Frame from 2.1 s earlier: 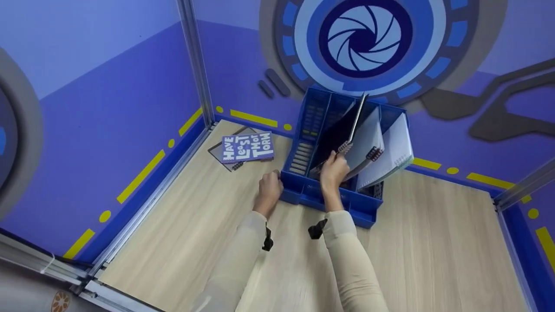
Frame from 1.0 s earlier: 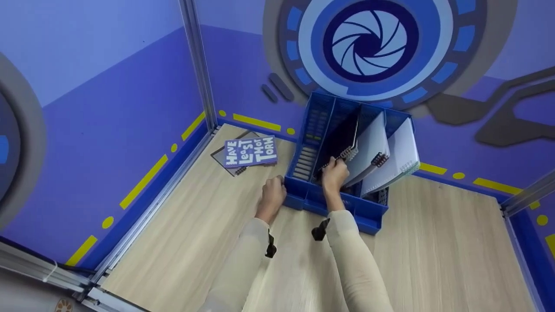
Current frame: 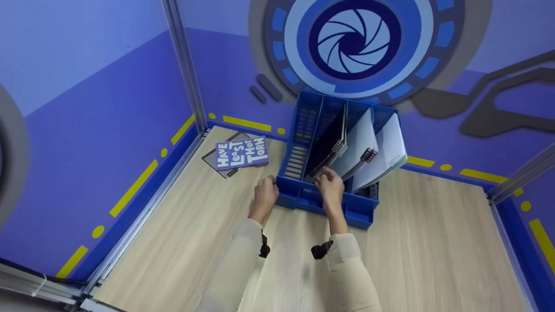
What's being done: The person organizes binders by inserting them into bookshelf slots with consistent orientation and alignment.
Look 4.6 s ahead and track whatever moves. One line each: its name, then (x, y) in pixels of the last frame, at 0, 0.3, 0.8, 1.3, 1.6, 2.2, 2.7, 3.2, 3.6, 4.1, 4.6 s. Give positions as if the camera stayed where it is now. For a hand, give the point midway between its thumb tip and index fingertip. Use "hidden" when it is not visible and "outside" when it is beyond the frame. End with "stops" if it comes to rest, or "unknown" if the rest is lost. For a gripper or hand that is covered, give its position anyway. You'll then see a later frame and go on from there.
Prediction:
left hand: (279, 188) (279, 188) (267, 187) (257, 206) (255, 201) (246, 173) (246, 173) (245, 181) (241, 175) (247, 182) (245, 181)
right hand: (326, 174) (320, 189) (308, 204) (291, 215) (284, 218) (280, 216) (281, 205) (281, 200) (279, 197) (272, 196) (270, 195)

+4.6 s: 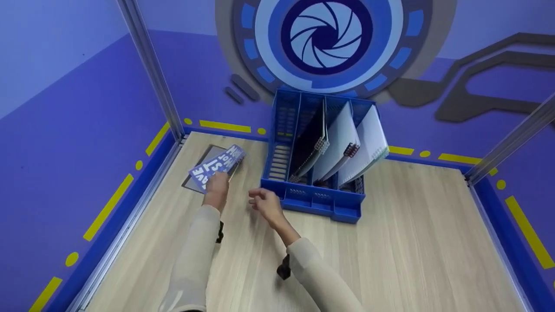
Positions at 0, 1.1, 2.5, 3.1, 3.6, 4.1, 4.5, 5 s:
purple notebook with white lettering: (217, 167) (233, 166) (269, 171) (285, 166) (302, 166) (306, 161) (305, 149) (297, 144)
left hand: (228, 186) (227, 193) (267, 201) (270, 198) (260, 194) (266, 189) (265, 194) (265, 195)
right hand: (256, 199) (254, 190) (271, 193) (287, 183) (303, 183) (307, 178) (306, 169) (300, 161)

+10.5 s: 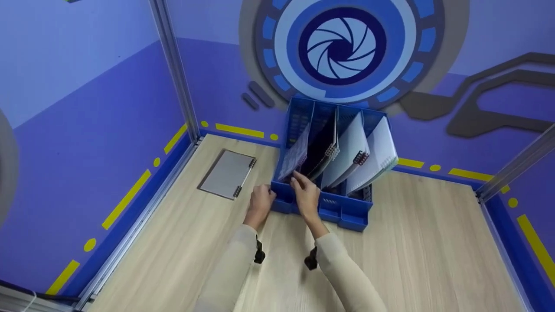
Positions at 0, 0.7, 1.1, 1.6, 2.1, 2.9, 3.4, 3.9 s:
left hand: (275, 197) (266, 184) (243, 192) (239, 203) (238, 204) (233, 207) unknown
right hand: (296, 178) (285, 207) (284, 217) (279, 221) (282, 220) (280, 213) (272, 215) (269, 217)

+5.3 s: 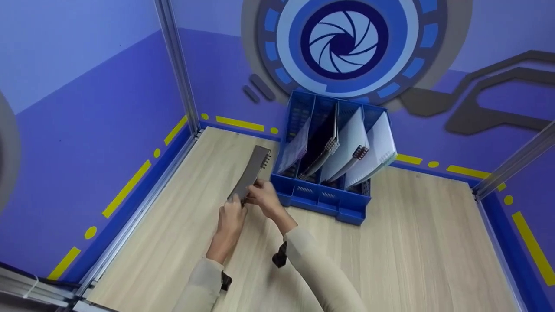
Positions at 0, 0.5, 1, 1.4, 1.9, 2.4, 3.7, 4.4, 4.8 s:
gray spiral notebook: (250, 175) (258, 173) (269, 169) (284, 172) (316, 167) (323, 165) (313, 152) (307, 147) (306, 148)
left hand: (245, 207) (250, 206) (245, 203) (251, 205) (267, 191) (273, 187) (270, 191) stops
right hand: (251, 188) (260, 192) (274, 188) (287, 196) (314, 197) (318, 193) (310, 176) (302, 171) (302, 167)

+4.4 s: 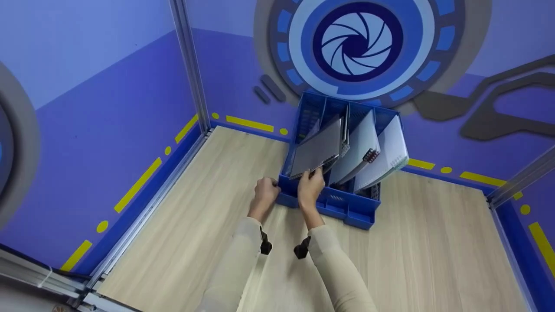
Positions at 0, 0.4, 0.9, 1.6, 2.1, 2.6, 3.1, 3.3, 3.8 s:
gray spiral notebook: (317, 149) (316, 150) (314, 150) (316, 142) (305, 148) stops

